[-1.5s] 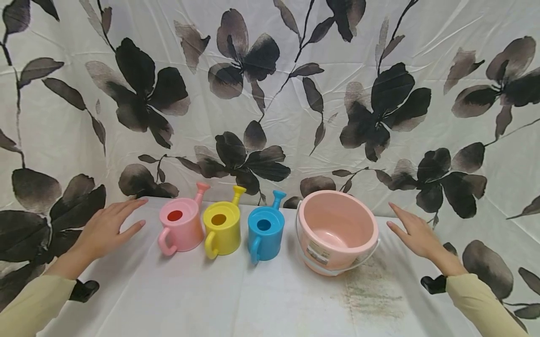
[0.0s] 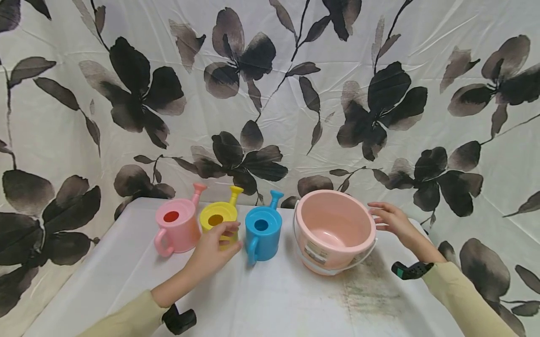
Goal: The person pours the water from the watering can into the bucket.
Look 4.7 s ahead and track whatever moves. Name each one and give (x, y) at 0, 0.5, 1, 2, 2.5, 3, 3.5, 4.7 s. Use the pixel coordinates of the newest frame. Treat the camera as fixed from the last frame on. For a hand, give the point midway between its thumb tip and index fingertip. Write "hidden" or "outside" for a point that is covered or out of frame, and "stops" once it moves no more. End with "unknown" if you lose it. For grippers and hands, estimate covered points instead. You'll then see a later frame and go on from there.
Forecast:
blue watering can: (263, 233) (263, 233) (263, 233) (263, 233) (261, 235) (260, 235) (257, 240) (251, 238)
left hand: (234, 232) (239, 240) (243, 243) (249, 240) (244, 239) (240, 234) (236, 236) (226, 228)

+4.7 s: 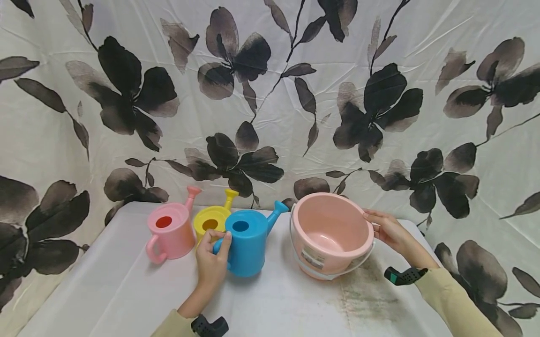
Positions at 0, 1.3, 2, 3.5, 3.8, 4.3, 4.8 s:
blue watering can: (247, 242) (251, 229) (261, 215) (273, 210) stops
left hand: (221, 233) (223, 222) (232, 202) (252, 190) (255, 187) (258, 185) (259, 184)

